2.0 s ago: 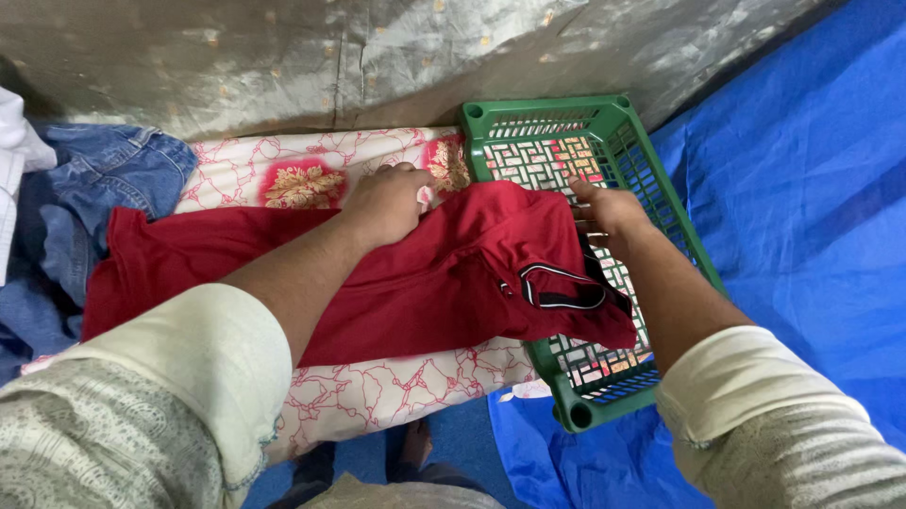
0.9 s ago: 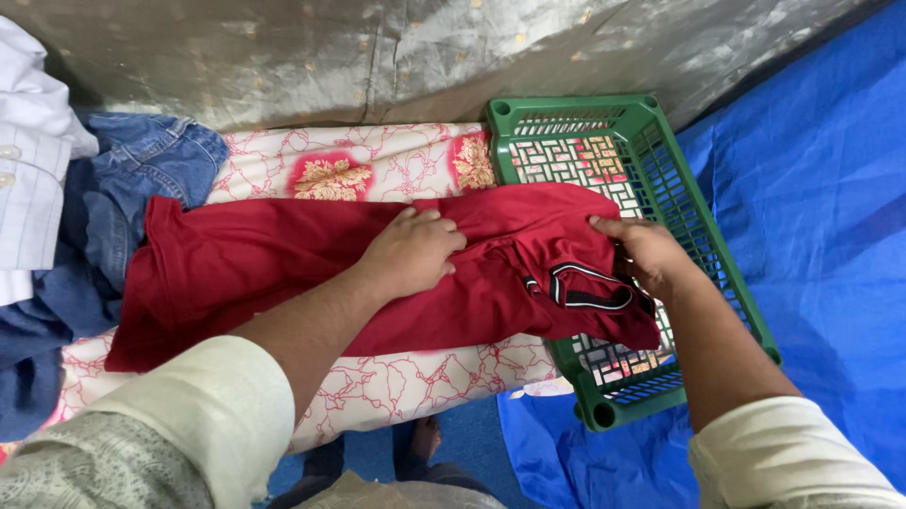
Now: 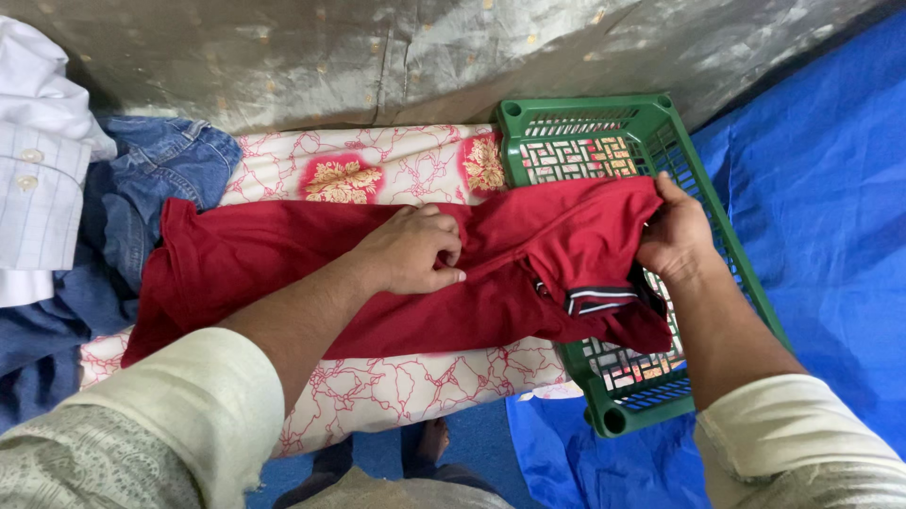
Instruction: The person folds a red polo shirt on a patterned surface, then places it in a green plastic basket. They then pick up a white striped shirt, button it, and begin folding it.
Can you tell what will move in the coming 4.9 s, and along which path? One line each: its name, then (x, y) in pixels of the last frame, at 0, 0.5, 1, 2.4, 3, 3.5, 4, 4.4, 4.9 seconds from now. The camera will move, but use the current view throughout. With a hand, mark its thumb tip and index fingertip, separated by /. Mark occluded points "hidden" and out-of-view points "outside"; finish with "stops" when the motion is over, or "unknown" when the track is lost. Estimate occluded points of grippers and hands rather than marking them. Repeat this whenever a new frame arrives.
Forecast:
red polo shirt: (411, 290) (406, 278) (402, 277) (411, 273) (407, 275) (424, 269) (412, 284) (425, 267) (411, 276)
left hand: (456, 281)/(442, 268) (389, 214)/(388, 200) (400, 232)/(385, 222) (223, 275)/(241, 253) (222, 281)/(223, 269) (218, 283)/(243, 285) (89, 191)/(166, 187) (177, 254)/(175, 222) (166, 248)/(159, 195)
right hand: (659, 169)/(619, 173) (653, 198)/(667, 184) (597, 197)/(602, 192) (537, 261)/(525, 254) (257, 293)/(222, 232) (241, 222)/(263, 247) (239, 291)/(241, 273) (250, 187)/(274, 226) (199, 255)/(204, 241)

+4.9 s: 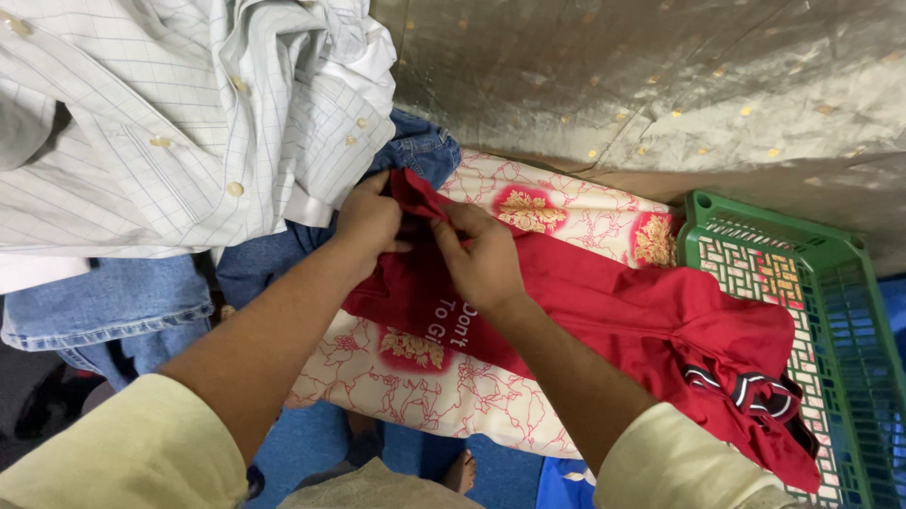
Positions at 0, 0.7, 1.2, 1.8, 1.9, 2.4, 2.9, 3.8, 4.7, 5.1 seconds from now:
red polo shirt: (573, 308) (571, 310) (562, 315) (541, 314) (537, 310) (537, 306) (533, 299) (562, 315) (560, 308) (566, 306)
left hand: (397, 207)/(404, 168) (439, 235)/(452, 221) (479, 251)/(452, 206) (414, 205)/(414, 197) (416, 207)/(419, 199) (515, 303)/(527, 271) (471, 299)/(457, 246) (370, 285)/(361, 265) (362, 287)/(339, 278) (404, 286)/(385, 290)
right hand: (435, 221)/(437, 213) (460, 282)/(455, 265) (594, 337)/(604, 336) (708, 310)/(718, 301) (734, 317)/(744, 311) (734, 372)/(738, 384) (616, 313)/(622, 307) (441, 306)/(442, 296) (387, 297)/(384, 255) (382, 235)/(388, 249)

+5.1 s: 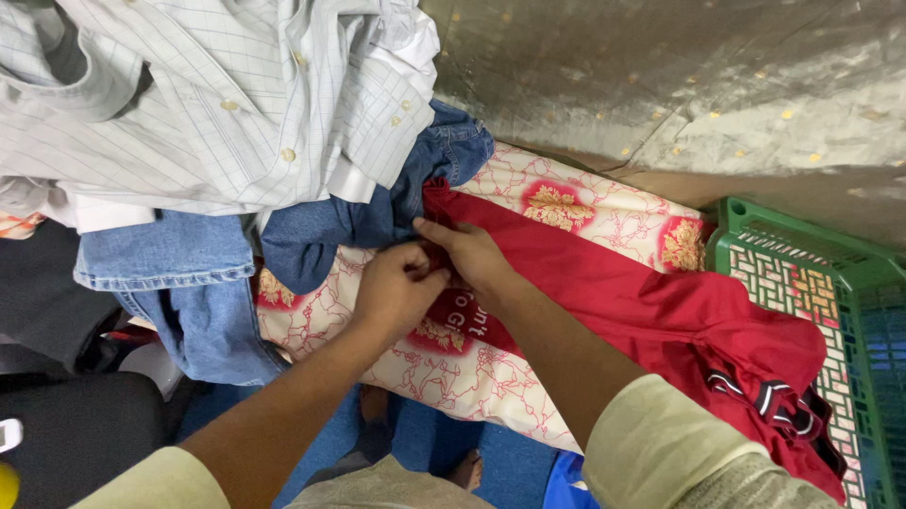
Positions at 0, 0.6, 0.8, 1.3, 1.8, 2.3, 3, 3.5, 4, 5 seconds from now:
red polo shirt: (602, 311) (623, 327) (630, 330) (628, 334) (625, 338) (635, 331) stops
left hand: (440, 277)/(422, 279) (482, 214)/(451, 238) (495, 198)/(483, 211) (573, 224)/(584, 216) (567, 269)/(574, 242) (584, 242)/(581, 231) (621, 254)/(625, 236) (570, 256)/(578, 234) (565, 240)/(573, 224) (563, 232)/(569, 214)
right hand: (424, 225)/(427, 240) (464, 259)/(462, 244) (482, 262)/(479, 252) (568, 314)/(565, 312) (569, 319)/(570, 318) (580, 325)/(591, 320) (611, 330)/(609, 324) (620, 350)/(625, 347) (634, 354)/(633, 357) (649, 309)/(662, 306)

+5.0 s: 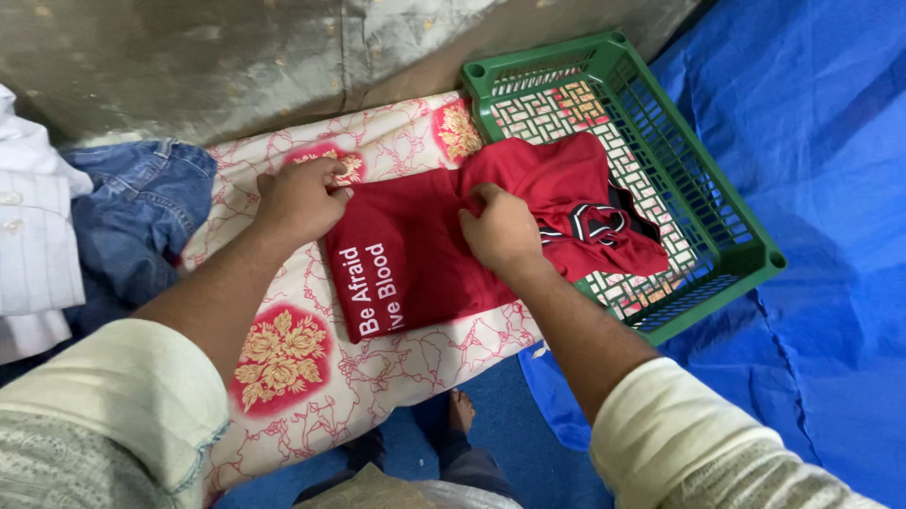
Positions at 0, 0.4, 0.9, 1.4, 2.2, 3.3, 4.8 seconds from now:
red polo shirt: (474, 238) (478, 237) (481, 229) (477, 231) (480, 230) (479, 236) (422, 260)
left hand: (346, 196)/(341, 173) (322, 206)/(330, 169) (342, 199)/(317, 215) (320, 201)/(315, 218) (462, 302)/(463, 263) (550, 240)/(542, 193) (290, 229)/(349, 215)
right hand: (462, 212)/(472, 199) (456, 202)/(466, 203) (474, 223)/(494, 207) (475, 268)/(501, 268) (482, 270)/(490, 269) (591, 194)/(611, 213) (325, 264)/(348, 246)

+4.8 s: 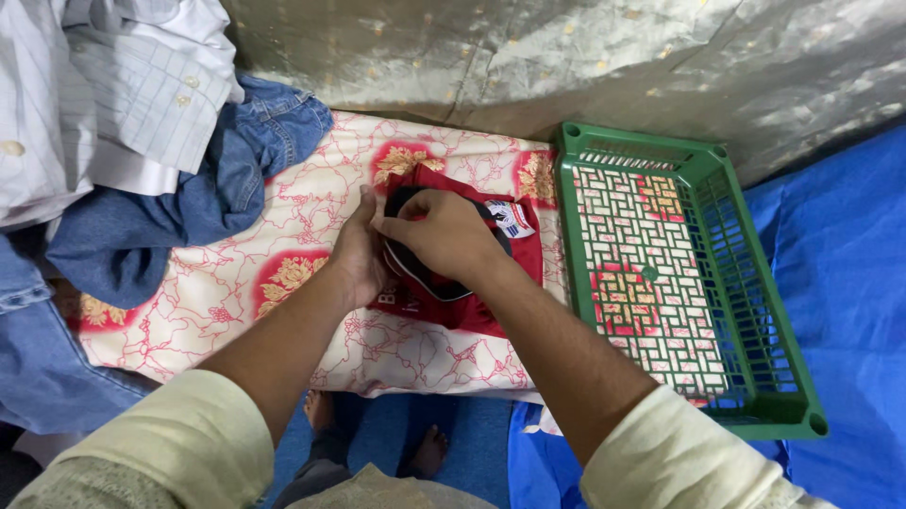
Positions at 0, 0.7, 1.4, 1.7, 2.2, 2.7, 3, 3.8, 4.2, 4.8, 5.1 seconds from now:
red polo shirt: (460, 262) (458, 258) (464, 270) (462, 270) (457, 267) (449, 261) (449, 257) (441, 256) (446, 257) (457, 252) (432, 247)
left hand: (364, 189)/(415, 201) (372, 208)/(384, 202) (411, 182)/(402, 182) (388, 176)/(385, 190) (400, 225)/(392, 221) (382, 262)/(358, 289) (388, 301)/(371, 303) (347, 277)/(336, 290) (398, 285)/(382, 286) (392, 230)/(394, 217) (364, 201)/(345, 180)
right hand: (381, 225)/(404, 222) (504, 243)/(542, 226) (534, 208)/(540, 214) (547, 207)/(551, 219) (527, 237)/(544, 261) (499, 288)/(516, 293) (497, 289)/(514, 290) (500, 276)/(525, 283) (506, 266)/(513, 269) (525, 238)/(506, 237) (492, 280)/(479, 284)

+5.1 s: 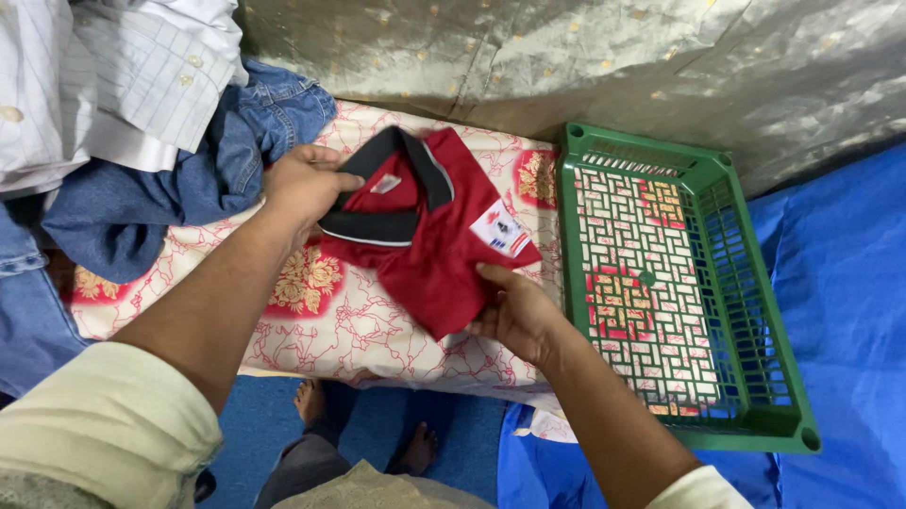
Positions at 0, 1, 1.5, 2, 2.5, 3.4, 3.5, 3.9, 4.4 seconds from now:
red polo shirt: (425, 229) (440, 236) (442, 236) (418, 247) (412, 256) (420, 254) (418, 254) (423, 249) (468, 247)
left hand: (359, 180)/(341, 158) (338, 214)/(333, 229) (412, 245)/(408, 249) (366, 223)/(365, 224) (346, 245)/(320, 232) (355, 226)/(352, 241) (366, 235)/(360, 239) (373, 237)/(358, 199) (428, 218)/(427, 163)
right hand: (483, 263)/(469, 269) (504, 226)/(512, 231) (491, 209)/(501, 223) (480, 229)/(474, 240) (469, 224)/(471, 232) (461, 194)/(471, 210) (453, 193)/(456, 208) (461, 197)/(457, 200) (527, 210)/(518, 207)

